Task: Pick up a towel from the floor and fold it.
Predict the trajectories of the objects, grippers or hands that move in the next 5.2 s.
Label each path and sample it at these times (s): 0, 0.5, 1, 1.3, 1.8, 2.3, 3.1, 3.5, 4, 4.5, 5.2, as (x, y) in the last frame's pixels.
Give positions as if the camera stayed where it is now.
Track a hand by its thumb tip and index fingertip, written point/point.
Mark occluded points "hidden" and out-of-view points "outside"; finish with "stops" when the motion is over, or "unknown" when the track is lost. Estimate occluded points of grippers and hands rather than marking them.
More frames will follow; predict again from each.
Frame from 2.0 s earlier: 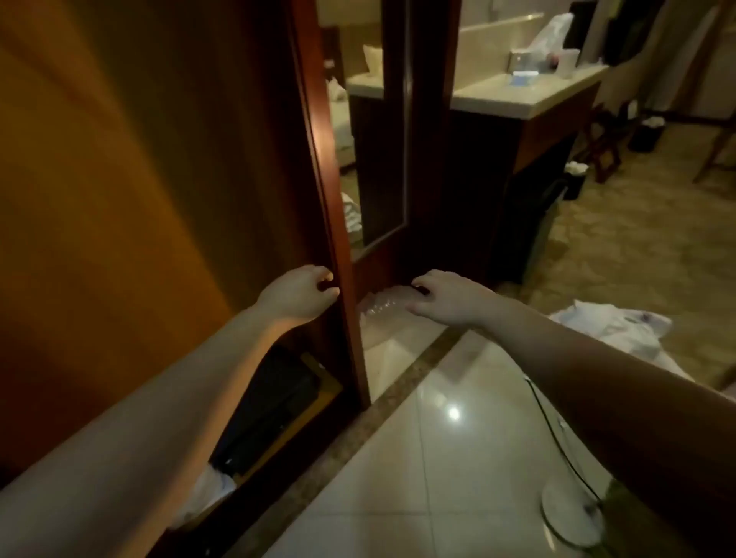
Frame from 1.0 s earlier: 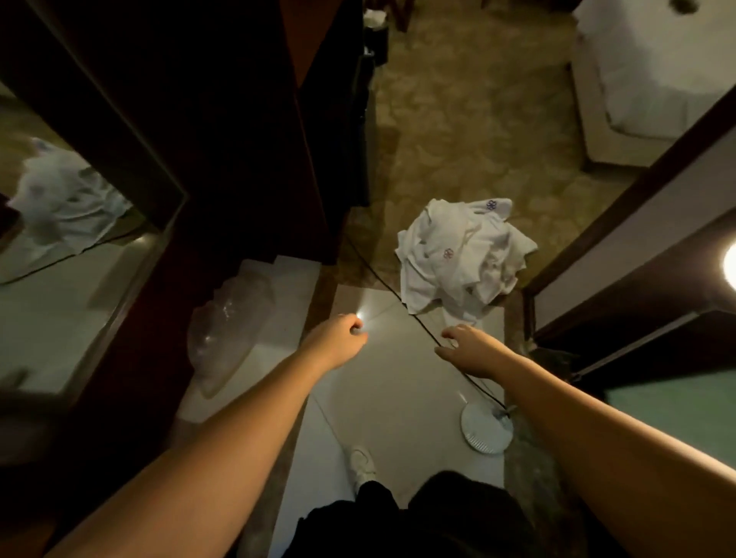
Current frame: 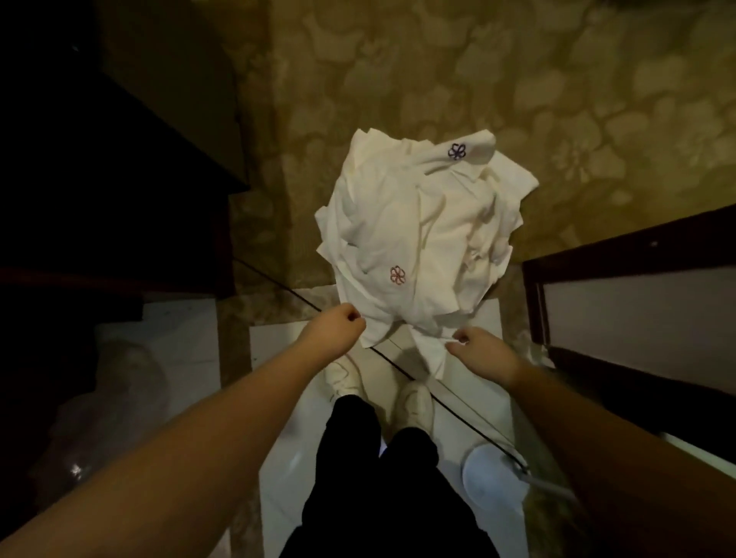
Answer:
white towel with red flower emblem: (391, 236) (392, 232) (400, 238) (405, 251) (450, 321) hidden hidden hidden hidden hidden hidden
left hand: (362, 319)/(360, 329) (384, 263)/(368, 263) (395, 280)/(396, 288) (389, 275)/(369, 250) (352, 329)/(376, 320) unknown
right hand: (444, 345)/(451, 342) (407, 299)/(416, 298) (409, 280)/(410, 276) (425, 264)/(426, 261) (474, 204)/(483, 265) unknown

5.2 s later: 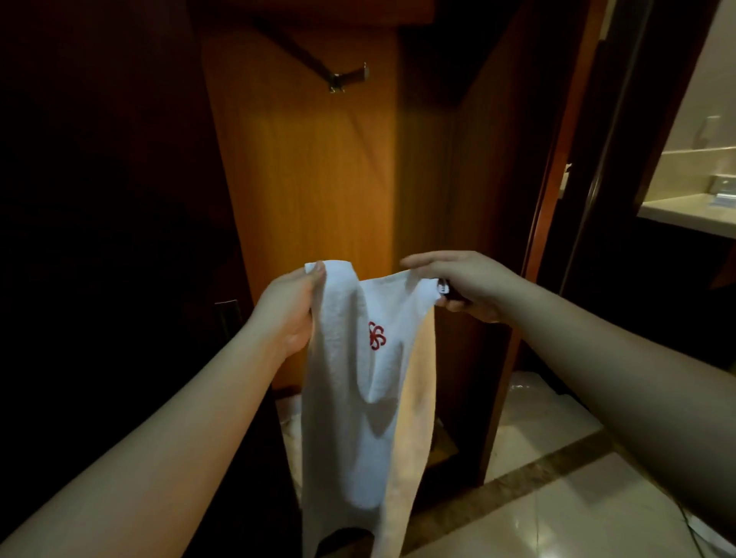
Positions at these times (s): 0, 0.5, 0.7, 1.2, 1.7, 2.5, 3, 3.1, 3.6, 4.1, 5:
white towel with red flower emblem: (366, 408) (395, 399) (395, 391) (380, 388) (367, 380) (374, 362) (404, 359) (406, 364) (407, 382) (396, 407) (387, 436)
left hand: (323, 265)/(337, 268) (359, 258)/(381, 260) (359, 250)/(383, 252) (354, 247)/(385, 244) (357, 247)/(379, 251) (325, 232)/(342, 238) (345, 227)/(361, 232) (342, 225)/(357, 230) (332, 232)/(351, 238) (332, 286)/(347, 287) (387, 338)/(402, 326)
right hand: (417, 276)/(401, 265) (376, 261)/(380, 262) (381, 247)/(387, 251) (362, 250)/(371, 256) (373, 268)/(370, 263) (454, 241)/(461, 244) (488, 222)/(480, 220) (489, 225)/(481, 220) (459, 250)/(448, 254) (454, 292)/(436, 297) (397, 330)/(382, 335)

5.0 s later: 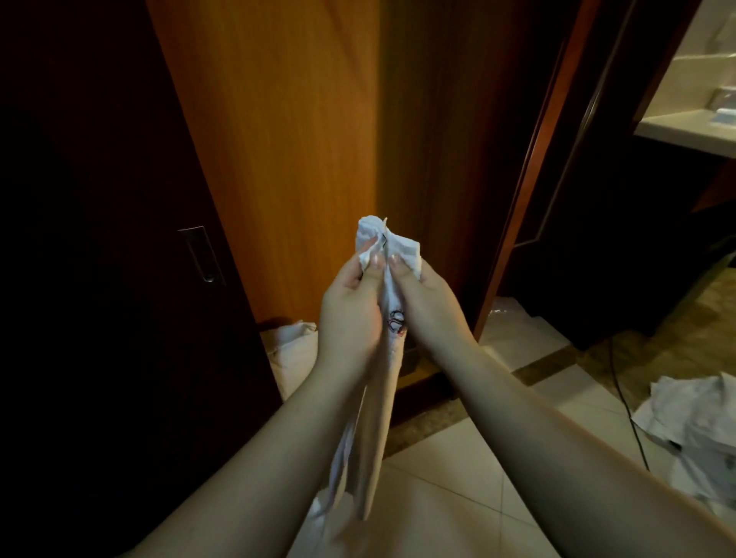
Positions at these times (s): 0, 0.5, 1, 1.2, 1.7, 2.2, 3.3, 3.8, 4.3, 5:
white towel with red flower emblem: (379, 362) (376, 369) (399, 349) (410, 339) (433, 306) (392, 296) (412, 316) (419, 230) (402, 169) (344, 42)
left hand: (378, 259)/(395, 246) (366, 221)/(406, 242) (368, 210)/(340, 209) (378, 245)/(380, 239) (423, 245)/(430, 236) (390, 174)/(378, 186) (368, 190)/(393, 224) (397, 275)/(399, 264) (363, 175)/(406, 199) (341, 57)/(368, 111)
right hand: (388, 250)/(371, 257) (368, 287)/(357, 270) (400, 238)/(385, 226) (422, 207)/(400, 191) (486, 137)/(425, 159) (401, 277)/(396, 274) (438, 208)/(397, 216) (482, 102)/(440, 107) (431, 18)/(398, 71) outside/(404, 4)

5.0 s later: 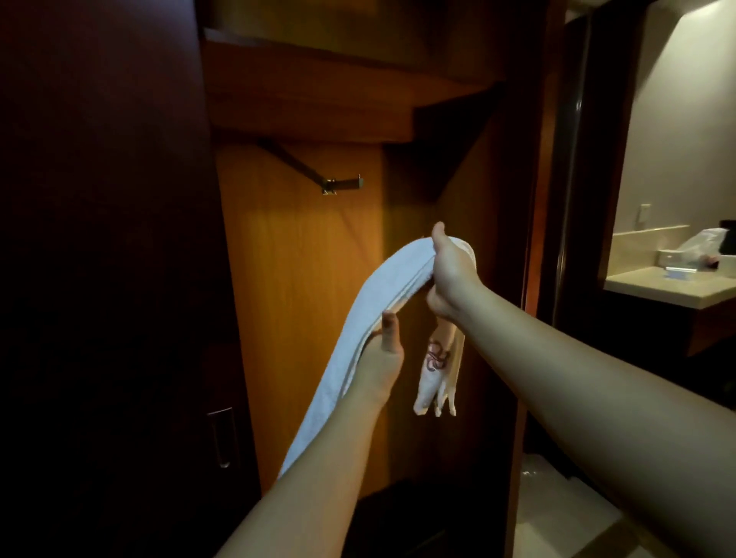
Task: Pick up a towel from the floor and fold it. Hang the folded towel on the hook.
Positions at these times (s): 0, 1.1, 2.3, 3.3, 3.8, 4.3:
white towel with red flower emblem: (385, 288) (363, 171) (332, 177) (340, 237) stops
left hand: (389, 306)/(394, 313) (331, 151)/(335, 168) (303, 160)/(309, 176) (336, 217)/(347, 225) (354, 279)/(345, 281) (384, 409)/(375, 395)
right hand: (431, 223)/(419, 251) (411, 143)/(393, 164) (366, 155)/(357, 173) (354, 212)/(342, 231) (372, 272)/(374, 272) (428, 399)/(429, 383)

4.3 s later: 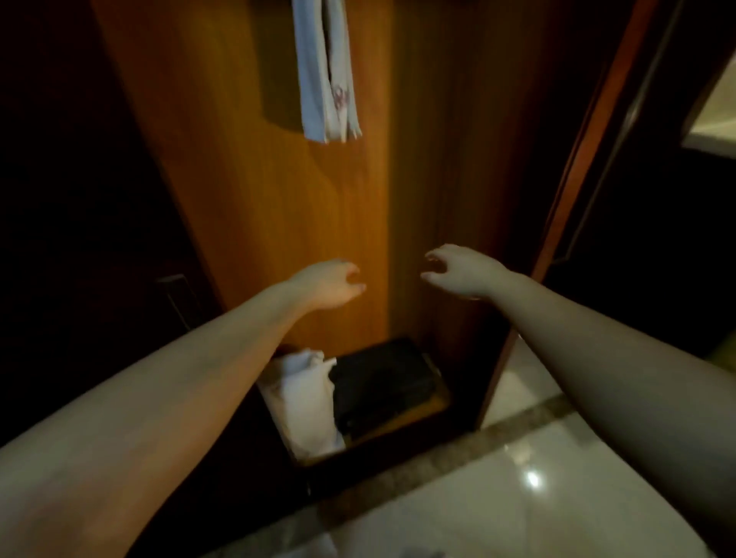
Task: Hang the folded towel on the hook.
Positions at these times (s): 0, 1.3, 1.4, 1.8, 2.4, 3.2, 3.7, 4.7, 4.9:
left hand: (365, 282)/(358, 265) (702, 421)/(681, 407) (708, 406)/(688, 395) (734, 372)/(720, 370) outside outside outside outside outside
right hand: (420, 273)/(425, 253) outside outside outside outside outside outside outside outside

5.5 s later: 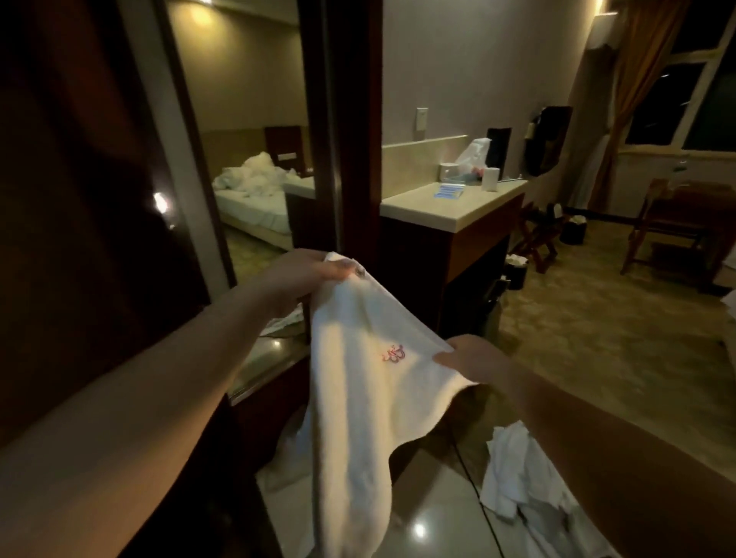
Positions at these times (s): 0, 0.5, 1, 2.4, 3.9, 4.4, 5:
white towel with red flower emblem: (368, 397) (200, 501) outside hidden hidden hidden hidden
left hand: (354, 270)/(360, 277) outside unknown
right hand: (434, 355)/(440, 352) (327, 362)/(335, 384) outside unknown

